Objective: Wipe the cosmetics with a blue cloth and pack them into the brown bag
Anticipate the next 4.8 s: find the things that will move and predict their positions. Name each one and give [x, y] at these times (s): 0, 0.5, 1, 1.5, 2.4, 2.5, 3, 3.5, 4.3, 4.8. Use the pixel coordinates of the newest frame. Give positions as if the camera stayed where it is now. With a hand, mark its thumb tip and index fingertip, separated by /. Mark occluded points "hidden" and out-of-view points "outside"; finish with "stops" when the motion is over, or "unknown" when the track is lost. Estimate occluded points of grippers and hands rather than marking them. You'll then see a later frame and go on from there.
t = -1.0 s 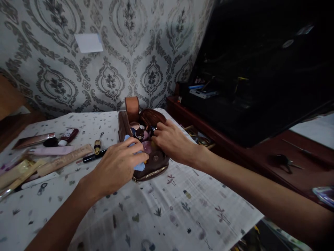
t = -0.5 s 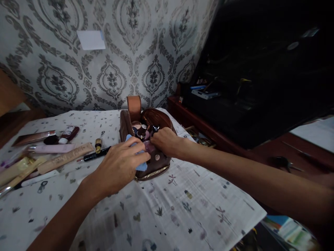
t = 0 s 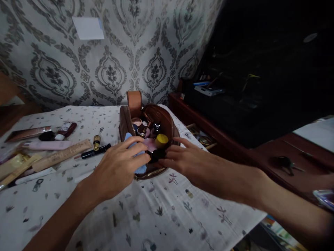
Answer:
blue cloth: [138, 160] [138, 159] [138, 158] [137, 157] [137, 158] [137, 157] [140, 158] [111, 168] [80, 161] [82, 161]
left hand: [133, 157]/[148, 160] [133, 157]/[148, 161] [130, 159]/[144, 164] [132, 160]/[144, 165] [132, 159]/[146, 164] [134, 159]/[147, 163] [138, 161]/[150, 162] [105, 172]/[120, 157] [74, 166]/[84, 151] [82, 164]/[88, 156]
right hand: [181, 170]/[158, 166] [191, 179]/[160, 169] [163, 142]/[160, 146] [157, 140]/[154, 143] [171, 151]/[168, 158] unknown

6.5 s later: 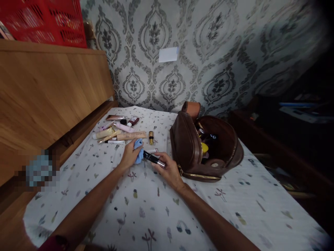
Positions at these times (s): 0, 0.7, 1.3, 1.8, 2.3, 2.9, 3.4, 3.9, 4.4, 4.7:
blue cloth: [139, 151] [136, 153] [137, 152] [140, 157] [157, 163] [189, 167] [188, 170] [187, 173] stops
black tube with silver cap: [154, 159] [153, 154] [154, 152] [158, 151] [181, 151] [252, 128] [229, 132] [216, 142] [221, 142] [220, 143]
left hand: [143, 143]/[140, 146] [144, 142]/[144, 146] [145, 146]/[144, 142] [150, 147]/[147, 146] [169, 152]/[164, 153] [185, 167]/[202, 152] [181, 168]/[199, 153] [175, 169]/[200, 156] stops
right hand: [153, 163]/[153, 156] [162, 154]/[159, 151] [165, 153]/[165, 152] [169, 151]/[168, 146] [197, 146]/[195, 140] [281, 118]/[277, 110] [241, 124]/[237, 120] [223, 143]/[219, 139] [227, 145]/[221, 132] [223, 161]/[216, 158]

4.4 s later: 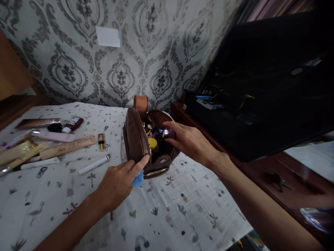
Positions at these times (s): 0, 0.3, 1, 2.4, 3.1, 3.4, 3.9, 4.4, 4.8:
blue cloth: [138, 179] [138, 179] [134, 176] [34, 158] [69, 181] [69, 181] [67, 181] [67, 181] [64, 183]
left hand: [125, 178]/[147, 156] [123, 177]/[148, 155] [121, 175]/[140, 154] [31, 152]/[36, 144] [73, 159]/[69, 169] [73, 160]/[69, 169] [70, 160]/[64, 169] stops
right hand: [168, 138]/[162, 126] [166, 158]/[161, 154] [166, 174]/[157, 159] [88, 199]/[85, 195] [93, 193]/[102, 176] [96, 186]/[103, 177] [99, 186]/[104, 175] [105, 178]/[105, 172] [98, 186]/[104, 182]

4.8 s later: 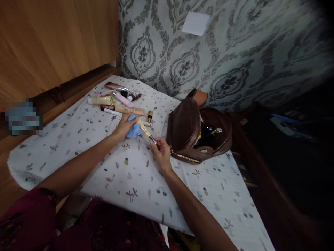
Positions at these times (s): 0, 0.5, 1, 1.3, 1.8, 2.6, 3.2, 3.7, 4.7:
blue cloth: [133, 128] [150, 141] [137, 128] [136, 127] [134, 129] [139, 134] [150, 143] [178, 156] [188, 141]
slim beige tube with silver cap: [146, 131] [138, 124] [148, 134] [148, 134] [149, 133] [154, 134] [165, 137] [211, 137] [213, 131]
left hand: [142, 116]/[134, 121] [152, 138]/[157, 132] [141, 120]/[140, 125] [140, 118]/[140, 120] [140, 119]/[137, 120] [149, 136]/[149, 133] [152, 136]/[164, 135] [175, 145]/[193, 144] [178, 155]/[199, 149]
right hand: [150, 141]/[152, 142] [152, 141]/[153, 143] [155, 139]/[155, 139] [161, 136]/[158, 139] [159, 137]/[160, 136] [171, 132]/[169, 142] [188, 132]/[184, 144] [257, 134]/[249, 138] [257, 126]/[256, 123]

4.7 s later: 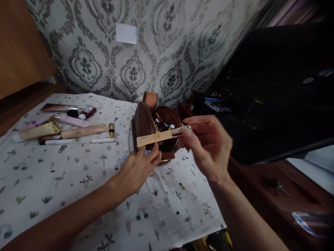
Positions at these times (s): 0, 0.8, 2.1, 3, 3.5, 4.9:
blue cloth: [149, 148] [148, 153] [148, 153] [102, 151] [103, 153] [79, 158]
slim beige tube with silver cap: [161, 136] [171, 138] [169, 137] stops
left hand: [145, 166]/[160, 152] [142, 169]/[164, 154] [143, 167]/[164, 153] [98, 145]/[104, 140] [102, 148]/[108, 146] [83, 159]/[79, 142]
right hand: [183, 127]/[184, 122] [171, 132]/[174, 134] [174, 132]/[175, 123] [114, 156]/[110, 147] [113, 152]/[109, 141] [110, 151]/[107, 148]

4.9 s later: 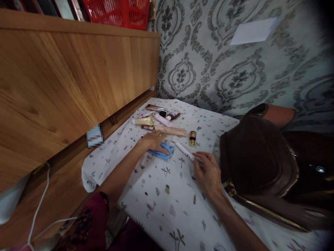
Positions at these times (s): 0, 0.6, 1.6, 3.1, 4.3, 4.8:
blue cloth: [164, 151] [176, 154] [177, 142] [196, 149] [169, 152] [168, 152]
white cosmetic pen with dark cap: hidden hidden hidden [196, 156] [184, 152] [183, 153]
left hand: [168, 154]/[166, 138] [169, 154]/[176, 159] [196, 156]/[201, 158] [194, 153]/[201, 148] [184, 149]/[178, 152] [181, 148]/[178, 153]
right hand: [195, 159]/[191, 155] [189, 161]/[186, 153] [193, 160]/[193, 161] [197, 160]/[200, 159] [200, 159]/[200, 153] [206, 156]/[201, 165]

